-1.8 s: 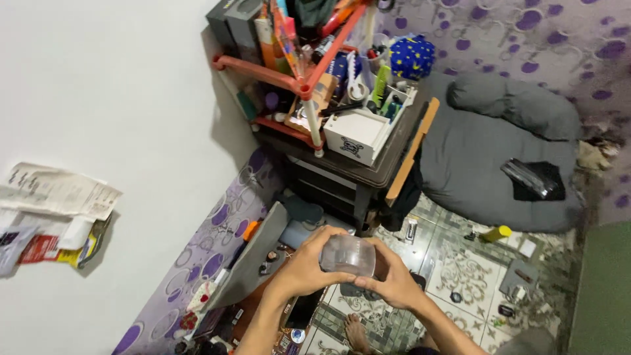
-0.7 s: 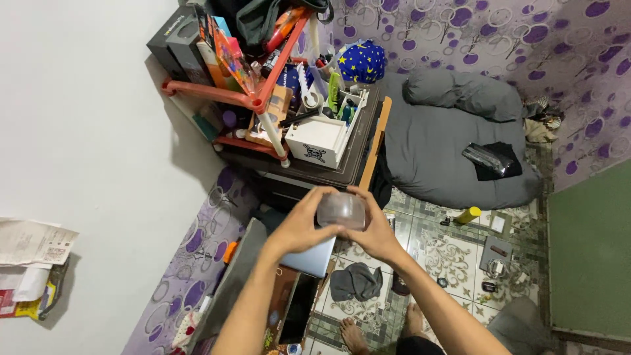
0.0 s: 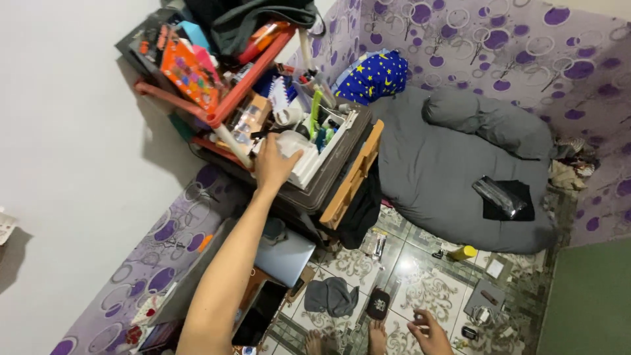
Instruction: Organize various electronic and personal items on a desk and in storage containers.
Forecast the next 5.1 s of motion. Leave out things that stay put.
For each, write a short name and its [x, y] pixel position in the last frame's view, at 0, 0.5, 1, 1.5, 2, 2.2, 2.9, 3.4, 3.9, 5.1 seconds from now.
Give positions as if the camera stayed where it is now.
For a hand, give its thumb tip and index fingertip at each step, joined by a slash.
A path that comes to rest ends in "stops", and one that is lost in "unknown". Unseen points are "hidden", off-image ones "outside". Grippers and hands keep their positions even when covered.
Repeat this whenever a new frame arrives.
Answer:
clear rounded plastic container: [294, 150] [297, 160] [294, 182] stops
clear rectangular compartment box: [371, 243] [371, 243] [371, 243] [371, 243] [393, 252] [396, 253] [397, 259] [402, 252] [379, 246] [283, 209]
black Autosol polish package: [380, 246] [380, 246] [380, 246] [380, 246] [380, 246] [402, 257] [402, 262] [409, 250] [388, 223] [360, 188]
left hand: [303, 152]/[281, 137] [324, 163]/[298, 144] [446, 254]/[441, 241] [416, 252]/[415, 246] [395, 262]/[389, 253] [400, 263]/[387, 251] [399, 269]/[390, 257] [407, 266]/[389, 248] [391, 265]/[365, 238] [295, 227]/[264, 193]
right hand: [409, 320]/[415, 308] [464, 292]/[464, 284] [452, 254]/[440, 249] [423, 258]/[416, 258] [407, 266]/[409, 262] [405, 262]/[410, 259] [401, 265]/[404, 266] [410, 260]/[413, 257] [396, 249]/[397, 240] [362, 204]/[369, 185]

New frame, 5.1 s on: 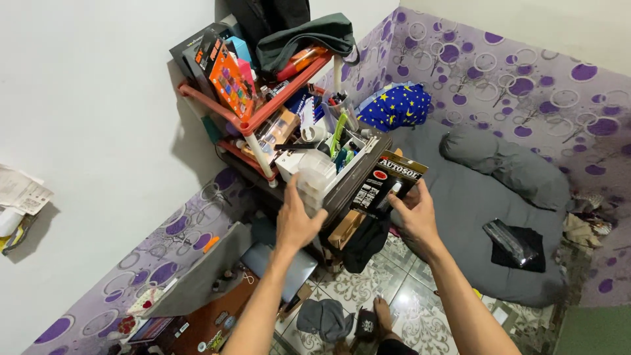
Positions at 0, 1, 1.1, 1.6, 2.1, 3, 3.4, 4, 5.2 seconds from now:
clear rectangular compartment box: [311, 192] [316, 129] [321, 125] [327, 99] [331, 90] [314, 140] [297, 125] [242, 103] [286, 160]
black Autosol polish package: [387, 184] [390, 68] [391, 67] [373, 82] [350, 91] [344, 93] [337, 39] [273, 61] [266, 54]
left hand: [322, 210]/[295, 172] [327, 135]/[302, 124] [330, 131]/[306, 119] [337, 94]/[324, 87] [340, 94]/[327, 81] [322, 150]/[304, 127] [311, 138]/[287, 110] [265, 98]/[232, 89] [297, 152]/[268, 140]
right hand: [391, 195]/[400, 178] [388, 99]/[391, 91] [389, 97]/[390, 88] [370, 114]/[367, 104] [351, 117]/[348, 105] [350, 110]/[345, 88] [342, 59]/[343, 27] [286, 67]/[265, 38] [322, 119]/[304, 104]

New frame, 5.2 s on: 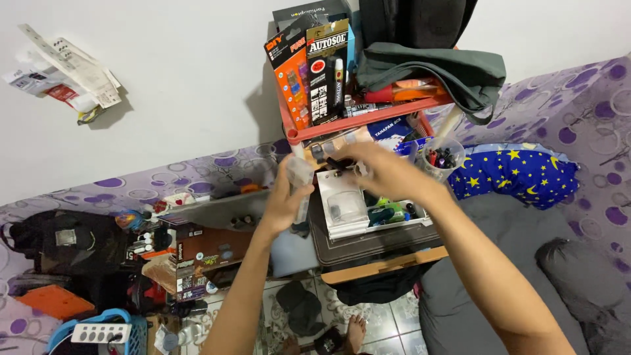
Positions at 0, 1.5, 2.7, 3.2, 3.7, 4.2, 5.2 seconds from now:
clear rounded plastic container: [346, 206] [340, 197] [361, 143] [361, 143] hidden hidden hidden
clear rectangular compartment box: [300, 184] [326, 195] hidden hidden hidden hidden hidden
left hand: [311, 186]/[293, 155] [326, 197]/[319, 172] [432, 232]/[443, 207] outside outside/[539, 354] outside outside
right hand: [348, 176]/[337, 149] [346, 216]/[327, 180] [439, 229]/[454, 204] outside outside outside outside

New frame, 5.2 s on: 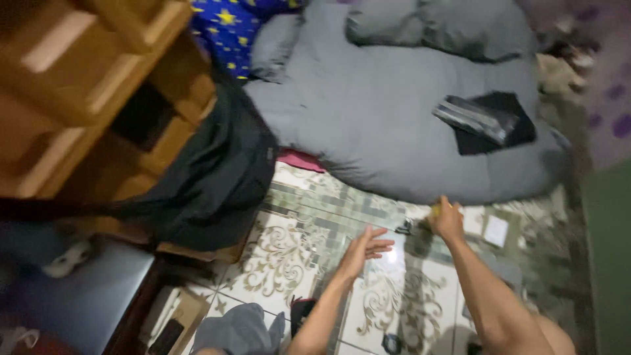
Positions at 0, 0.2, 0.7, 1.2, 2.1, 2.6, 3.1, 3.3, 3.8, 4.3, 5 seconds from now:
yellow spray can: [437, 214] [442, 237] outside outside [198, 181] [198, 206] hidden hidden hidden hidden hidden
black fabric shoulder bag: [219, 173] [219, 173] [219, 173] [219, 173] [232, 211] [228, 207] [234, 186] [231, 183] [244, 172] stops
tiny metallic piece: hidden hidden hidden hidden hidden hidden hidden [314, 236] [276, 268] [210, 324] outside
left hand: [364, 228]/[385, 230] [377, 244]/[387, 242] [358, 270]/[333, 227] [272, 257]/[236, 223] [237, 176]/[223, 160] [212, 194]/[209, 191] [212, 187]/[206, 191] [225, 208]/[208, 201] [219, 270]/[211, 253] outside outside
right hand: [428, 217]/[439, 198] [436, 229]/[442, 212] [351, 254]/[340, 216] [264, 197]/[251, 175] [251, 189]/[237, 187] [232, 191]/[222, 187] [286, 196]/[280, 185] [317, 240]/[313, 234] [316, 271]/[314, 268] [221, 328]/[217, 318] outside

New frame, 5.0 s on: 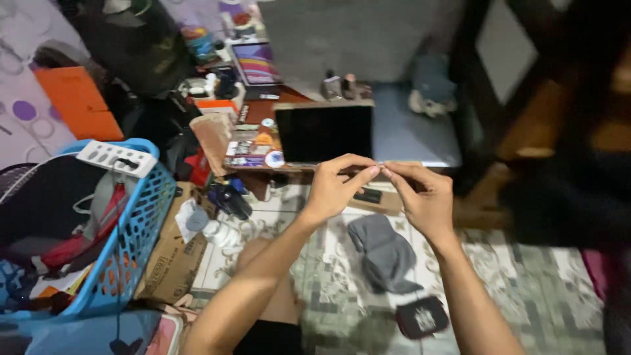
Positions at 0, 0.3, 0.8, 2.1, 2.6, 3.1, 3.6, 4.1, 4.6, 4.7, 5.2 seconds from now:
tiny metallic piece: [381, 165] [265, 135] hidden hidden hidden hidden hidden hidden hidden hidden hidden
left hand: [373, 171]/[375, 166] [256, 138]/[258, 136] [182, 94]/[180, 94] [193, 98]/[195, 99] [188, 89]/[189, 89] [175, 74]/[176, 74] [160, 70]/[161, 71] [180, 95]/[181, 101] [181, 94]/[182, 100] [175, 84]/[176, 88] [202, 57]/[226, 77]
right hand: [388, 173]/[386, 162] [279, 165]/[278, 160] [224, 165]/[225, 164] [230, 158]/[233, 159] [231, 139]/[231, 143] [184, 74]/[181, 69] [173, 71]/[169, 68] [180, 74]/[179, 73] [180, 70]/[178, 71] [177, 67]/[176, 68] [200, 32]/[220, 35]

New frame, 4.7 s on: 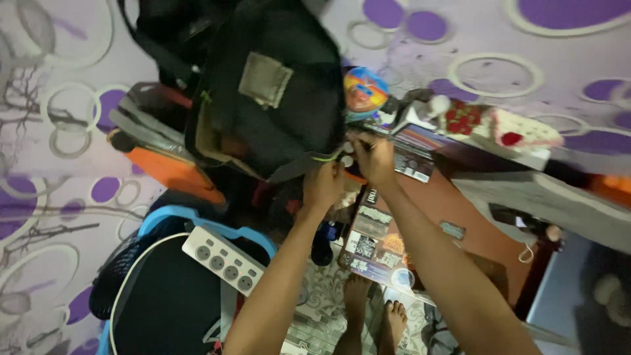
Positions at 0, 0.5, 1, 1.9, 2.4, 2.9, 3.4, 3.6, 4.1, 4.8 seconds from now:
left hand: [345, 164]/[339, 161] [453, 269]/[445, 255] outside outside outside outside outside outside outside outside
right hand: [357, 140]/[353, 138] [490, 279]/[489, 243] outside outside outside outside outside outside outside outside

